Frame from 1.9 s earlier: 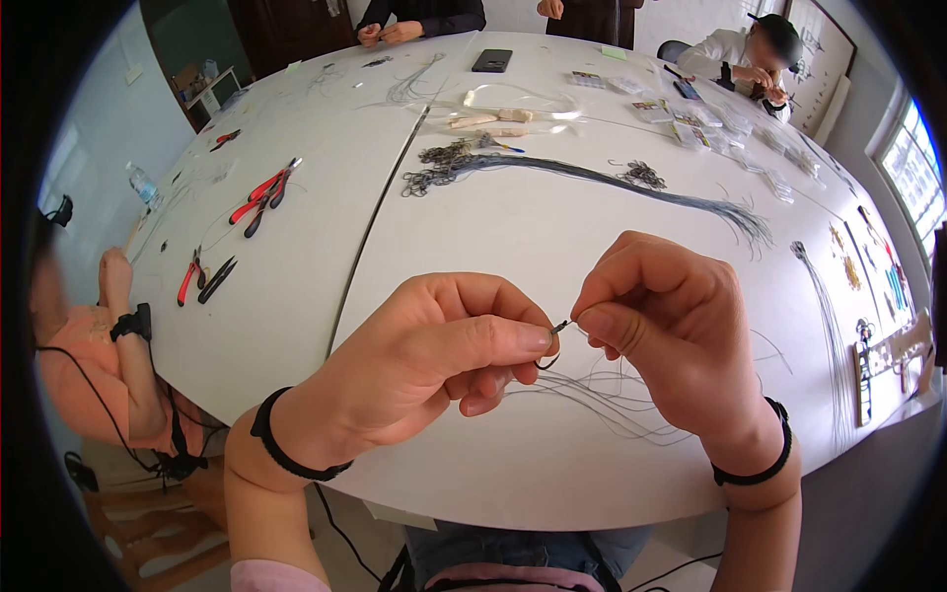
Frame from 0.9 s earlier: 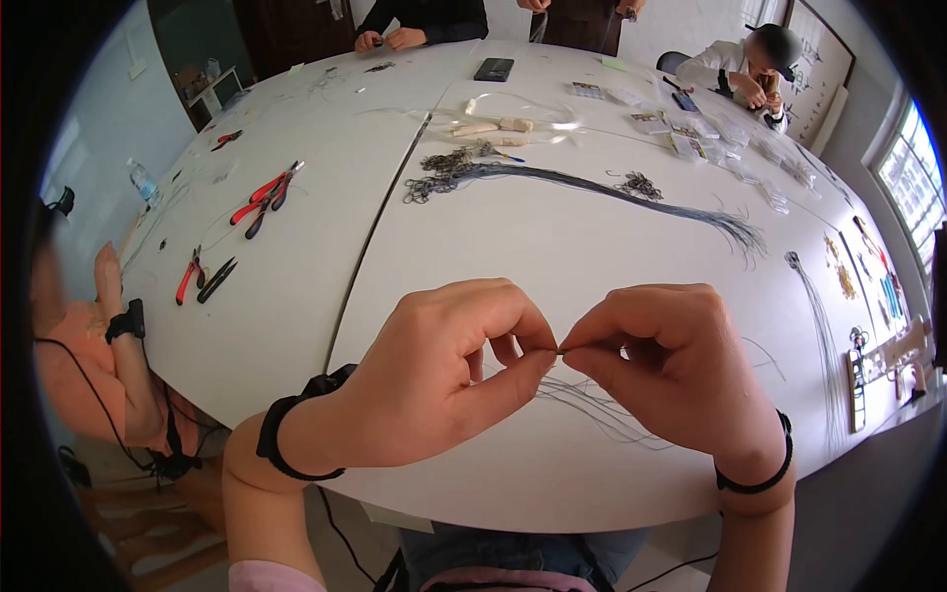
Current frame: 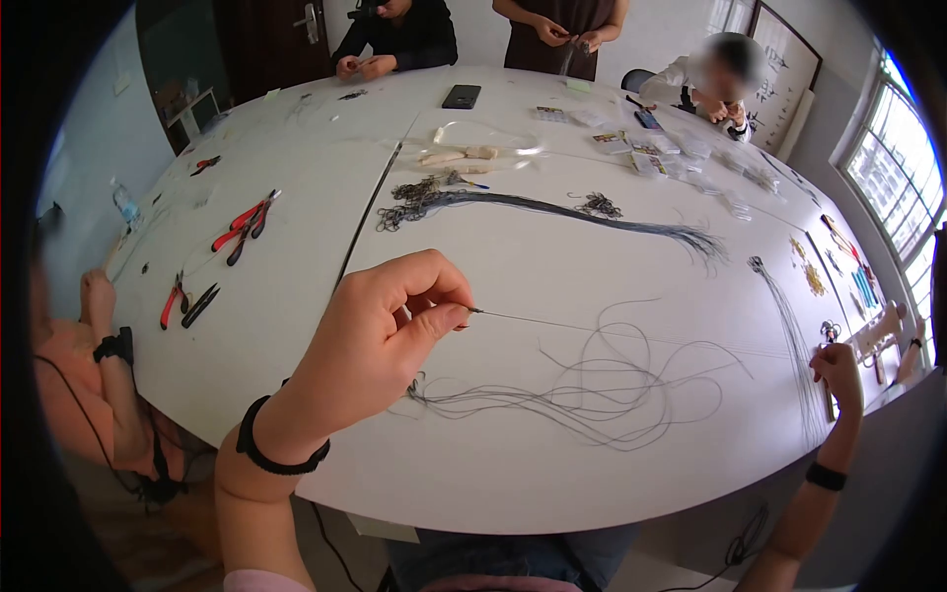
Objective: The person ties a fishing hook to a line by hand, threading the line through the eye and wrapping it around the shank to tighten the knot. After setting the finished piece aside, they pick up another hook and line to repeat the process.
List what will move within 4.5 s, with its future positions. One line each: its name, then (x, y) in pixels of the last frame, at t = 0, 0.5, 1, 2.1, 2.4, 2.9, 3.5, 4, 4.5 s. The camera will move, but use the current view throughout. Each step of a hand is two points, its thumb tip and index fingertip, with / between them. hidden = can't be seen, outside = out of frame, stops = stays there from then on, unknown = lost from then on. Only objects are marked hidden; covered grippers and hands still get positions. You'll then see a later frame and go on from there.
black fishing hook with line: (473, 309) (514, 355) (521, 385) (532, 416) hidden hidden hidden (816, 247) (771, 251)
loose bunch of hooks with gray lines: (547, 401) (547, 401) (547, 401) (547, 401) (547, 401) (565, 407) (588, 410) (594, 405) (591, 402)
left hand: (462, 310)/(457, 314) (499, 359)/(493, 356) (517, 387)/(514, 394) (515, 413)/(517, 407) (470, 296)/(469, 301) (472, 408)/(466, 381) (484, 398)/(483, 386) stops
right hand: (812, 362)/(814, 367) (717, 363)/(714, 355) (559, 421)/(541, 404) (539, 418)/(540, 424) (741, 370)/(725, 384) unknown

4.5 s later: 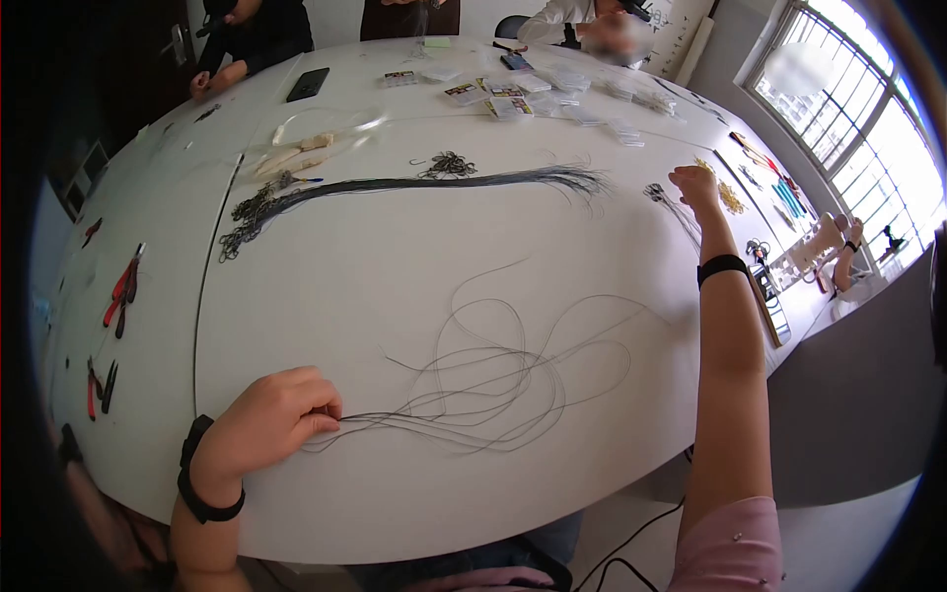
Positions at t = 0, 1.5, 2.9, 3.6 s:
black fishing hook with line: hidden (268, 411) (266, 381) (260, 377)
loose bunch of hooks with gray lines: (444, 414) (300, 444) (289, 469) (346, 444)
left hand: (337, 427)/(328, 418) (253, 403)/(251, 399) (252, 395)/(243, 333) (282, 431)/(278, 417)
right hand: (670, 175)/(674, 172) (327, 431)/(327, 424) (276, 391)/(266, 394) (281, 386)/(271, 388)

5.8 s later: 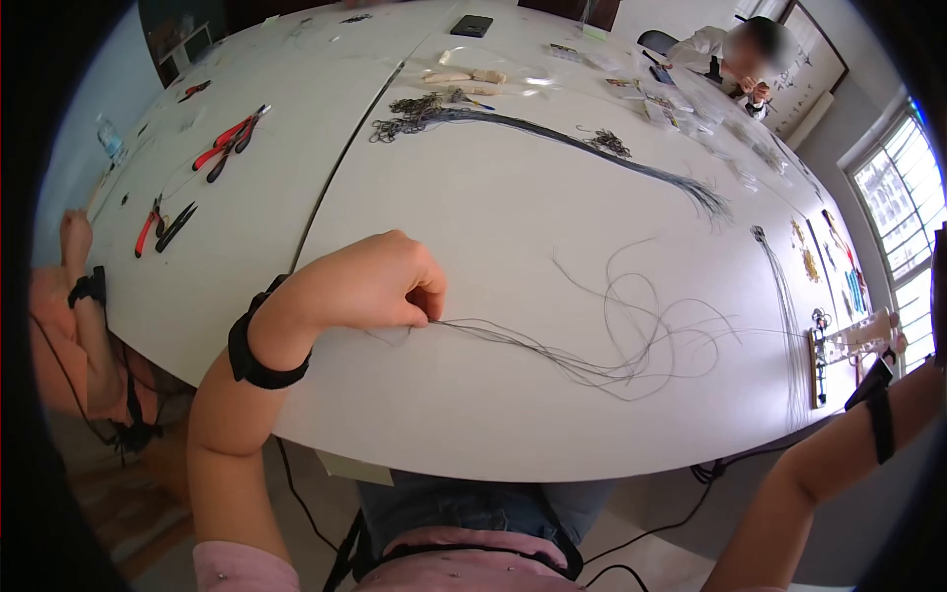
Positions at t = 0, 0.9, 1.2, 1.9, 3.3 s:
black fishing hook with line: hidden (583, 322) (661, 335) hidden (503, 276)
loose bunch of hooks with gray lines: (547, 352) (545, 350) (552, 350) (559, 352) (522, 328)
left hand: (420, 322)/(427, 315) (419, 322)/(429, 313) (419, 320)/(427, 312) (421, 323)/(428, 314) (445, 290)/(438, 276)

